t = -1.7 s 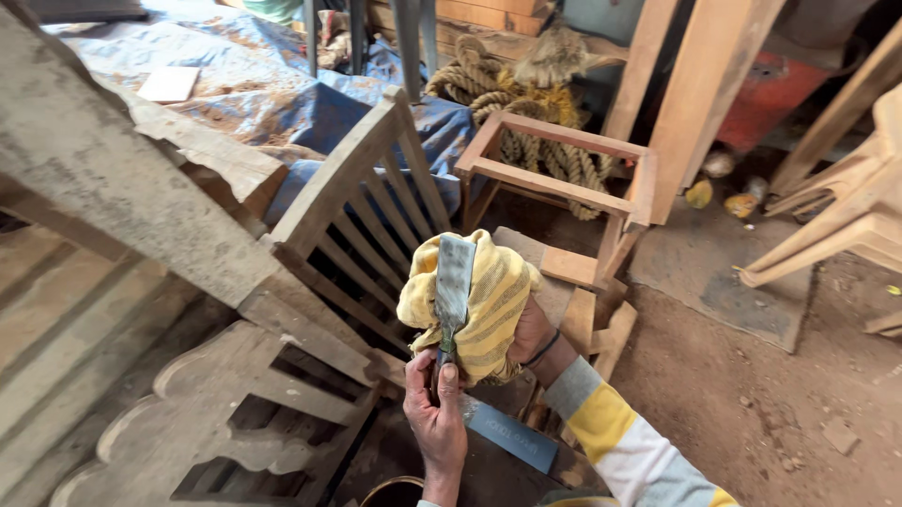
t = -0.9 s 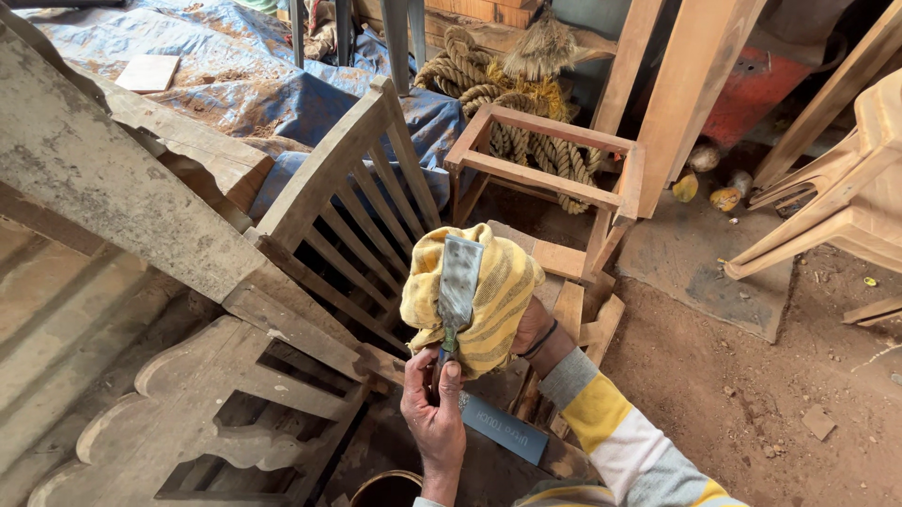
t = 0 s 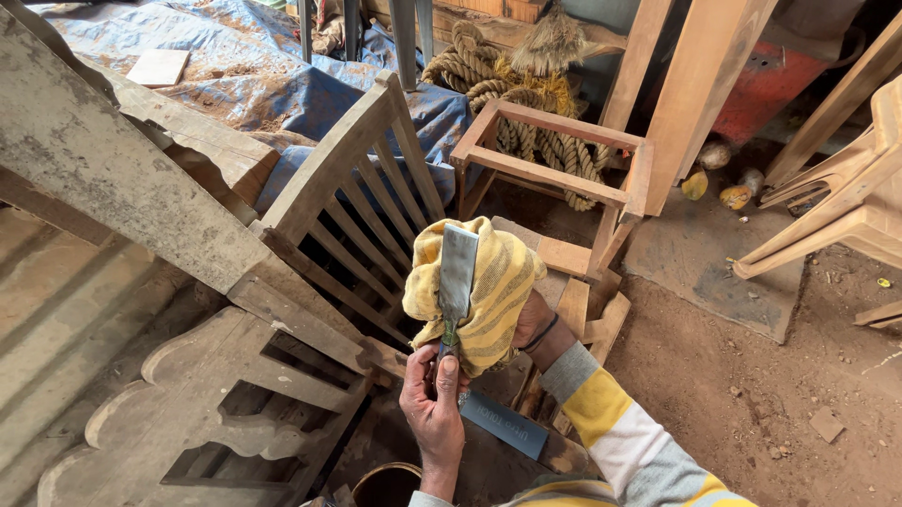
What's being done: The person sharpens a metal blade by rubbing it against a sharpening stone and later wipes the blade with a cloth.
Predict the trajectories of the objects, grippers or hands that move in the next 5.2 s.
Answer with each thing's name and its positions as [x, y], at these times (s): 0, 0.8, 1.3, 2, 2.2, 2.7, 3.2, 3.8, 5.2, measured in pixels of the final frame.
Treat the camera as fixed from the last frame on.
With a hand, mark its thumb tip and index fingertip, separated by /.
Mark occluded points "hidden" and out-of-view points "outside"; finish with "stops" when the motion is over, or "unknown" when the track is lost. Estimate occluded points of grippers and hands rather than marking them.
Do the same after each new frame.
wide chisel with dark wooden handle and blue collar: [450, 330] [440, 335] [436, 336] [433, 334] [432, 333] [435, 362] [435, 363] [421, 352] [306, 203]
yellow striped cloth: [488, 293] [475, 298] [470, 297] [469, 290] [471, 289] [467, 274] [477, 283] [517, 249] [498, 299]
left hand: [449, 360]/[449, 349] [438, 367]/[440, 355] [429, 371]/[441, 365] [439, 374]/[446, 368] [430, 371]/[447, 365] [429, 380]/[446, 363] [426, 388]/[441, 361] [409, 387]/[441, 377] [323, 207]/[332, 229]
right hand: [499, 270]/[463, 266] [486, 275]/[449, 268] [484, 275]/[451, 271] [480, 269]/[452, 267] [482, 267]/[455, 268] [467, 283]/[456, 259] [478, 252]/[466, 223] [541, 207]/[528, 196] [510, 252]/[484, 259]

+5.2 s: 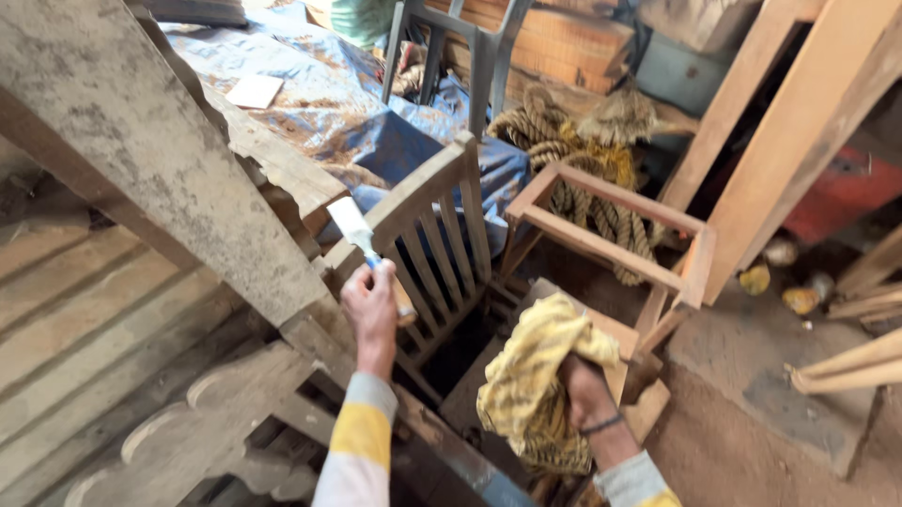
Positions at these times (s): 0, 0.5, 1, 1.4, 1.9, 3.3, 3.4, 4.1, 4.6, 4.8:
wide chisel with dark wooden handle and blue collar: [371, 256] [329, 196] [329, 197] [322, 208] stops
yellow striped cloth: [538, 380] [525, 360] [501, 360] [496, 366] [487, 359] [217, 465] [217, 464] [226, 474] [198, 465] [163, 488]
left hand: [386, 263]/[389, 284] [341, 195]/[340, 208] [345, 196]/[336, 208] [433, 254]/[411, 237] [454, 342]/[453, 308] [155, 481]/[121, 447] [154, 478]/[119, 445] [182, 473]/[145, 441] [142, 478]/[88, 457] outside/[27, 500]
right hand: [558, 334]/[529, 335] [539, 332]/[518, 334] [512, 328]/[494, 329] [511, 335]/[492, 329] [501, 335]/[472, 333] [233, 416]/[203, 423] [233, 414]/[204, 423] [235, 424]/[208, 425] [221, 404]/[190, 414] [196, 417]/[164, 429]

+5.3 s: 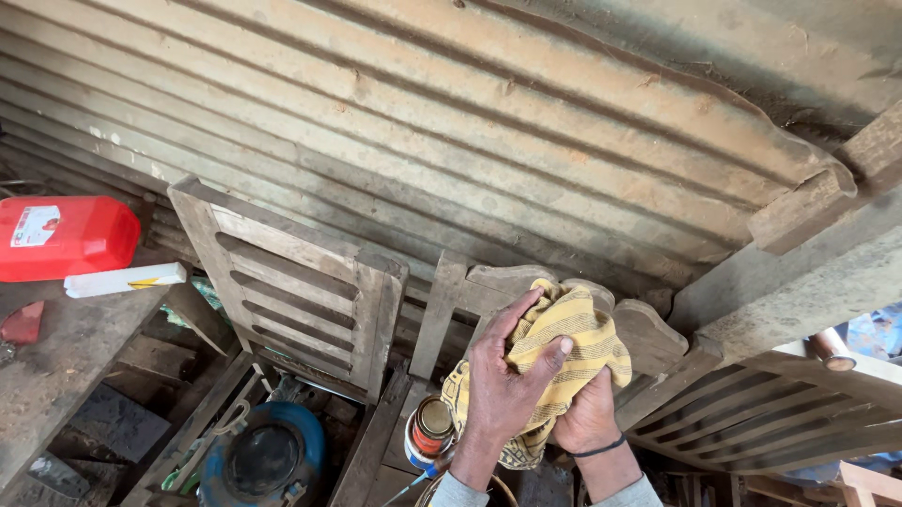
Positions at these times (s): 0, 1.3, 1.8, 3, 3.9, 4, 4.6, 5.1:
yellow striped cloth: [557, 359] [583, 378] [644, 403] [533, 392] [752, 504] outside outside outside
wide chisel with light wooden handle and blue collar: hidden outside outside hidden hidden hidden [439, 449] [532, 477]
left hand: [566, 344]/[539, 290] [543, 383]/[591, 360] outside/[698, 458] [535, 383]/[547, 395] [534, 359]/[563, 378] [513, 351]/[532, 366] [443, 473]/[432, 448] [543, 481]/[555, 483]
right hand: [589, 336]/[556, 315] [677, 469]/[606, 424] [720, 457]/[680, 425] [578, 431]/[556, 396] outside/[803, 494] outside outside outside/[559, 497]

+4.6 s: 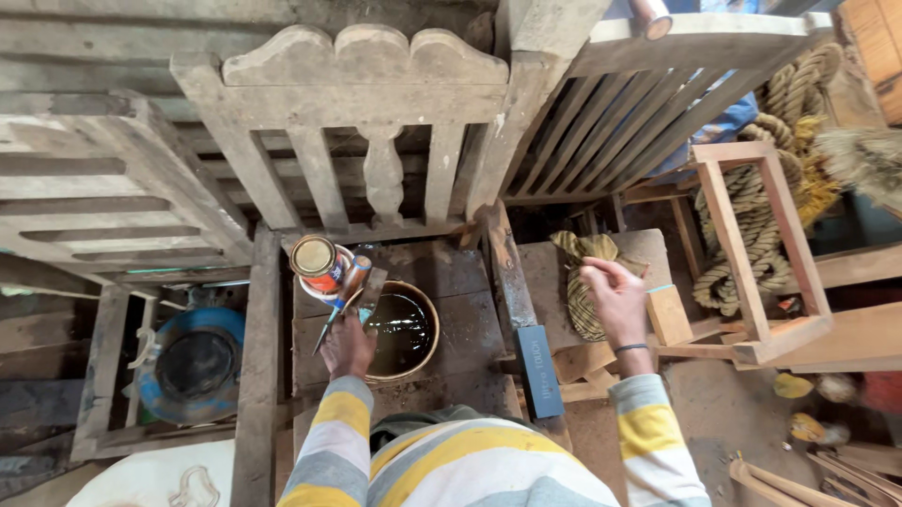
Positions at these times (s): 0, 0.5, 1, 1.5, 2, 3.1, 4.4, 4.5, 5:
wide chisel with light wooden handle and blue collar: [365, 310] [443, 291] [514, 325] [591, 341] [586, 319] [610, 324] [592, 342] [601, 339] [597, 370]
blue-grey sharpening stone: [538, 370] [538, 370] [538, 370] [569, 369] [567, 358] [577, 378] [408, 323] [415, 326] [559, 400]
left hand: [371, 328]/[353, 312] [445, 289]/[460, 286] [453, 275]/[462, 279] [577, 372]/[534, 316] [581, 365]/[537, 313] [590, 382]/[556, 333] [409, 321]/[405, 327] [416, 328]/[409, 335] [557, 418]/[550, 402]
right hand: [588, 270]/[587, 261] [453, 345]/[467, 295] [528, 371]/[532, 353] [600, 378]/[611, 366] [594, 349]/[600, 338] [615, 361]/[618, 350] [597, 373]/[596, 363] [608, 374]/[603, 370] [591, 420]/[604, 410]

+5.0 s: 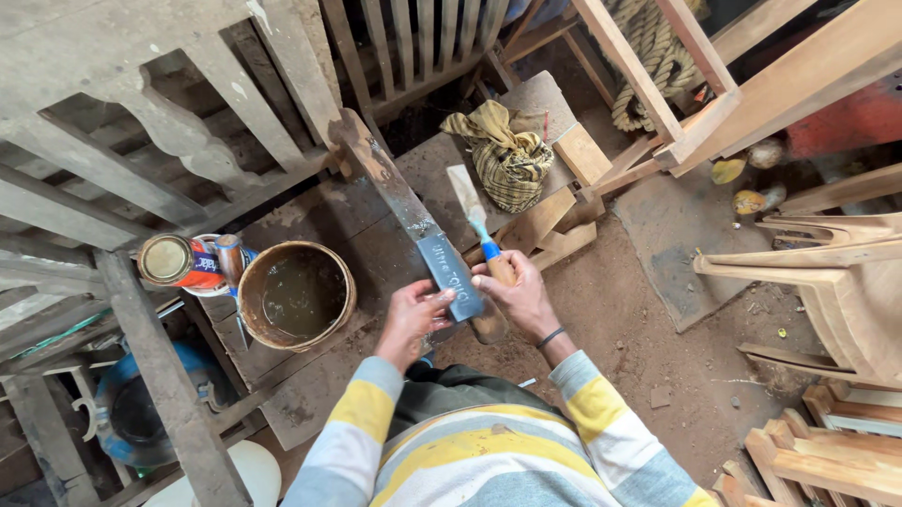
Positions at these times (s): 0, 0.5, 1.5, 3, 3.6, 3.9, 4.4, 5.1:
wide chisel with light wooden handle and blue collar: [482, 234] [481, 235] [498, 244] [494, 289] [498, 253] [497, 248] [473, 214] [508, 262]
blue-grey sharpening stone: [450, 276] [452, 267] [450, 252] stops
left hand: [453, 293]/[448, 282] [460, 286]/[450, 289] [479, 316]/[434, 260] [441, 260]/[439, 264] [472, 280]/[449, 243] [471, 279]/[445, 244] [447, 231]/[421, 202] [472, 272]/[450, 240]
right hand: [476, 280]/[489, 265] [482, 288]/[490, 259] [496, 289]/[505, 269] [505, 304]/[502, 278] [499, 264]/[474, 246] [508, 262]/[471, 240] [484, 233]/[451, 204] [506, 276]/[478, 246]

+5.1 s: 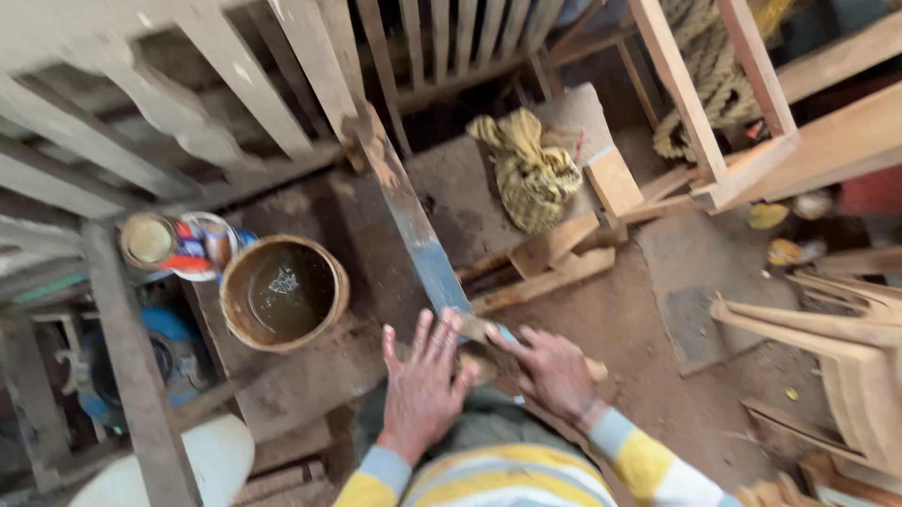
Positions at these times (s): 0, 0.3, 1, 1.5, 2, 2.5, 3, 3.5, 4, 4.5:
wide chisel with light wooden handle and blue collar: [510, 341] [479, 287] [512, 341] [526, 369] [518, 348] [515, 359] [514, 356] [513, 359] stops
left hand: [465, 349]/[448, 303] [444, 307]/[424, 268] [488, 362]/[454, 308] [502, 390]/[472, 340] [490, 365]/[457, 313] [492, 383]/[459, 327] [494, 379]/[454, 321] [493, 385]/[454, 325] [498, 397]/[463, 336] [484, 386]/[456, 331]
right hand: [506, 352]/[479, 313] [490, 313]/[460, 276] [516, 366]/[491, 328] [539, 396]/[505, 355] [524, 369]/[492, 334] [522, 384]/[494, 345] [524, 381]/[490, 340] [524, 385]/[495, 349] [533, 390]/[501, 351] [527, 388]/[493, 349]

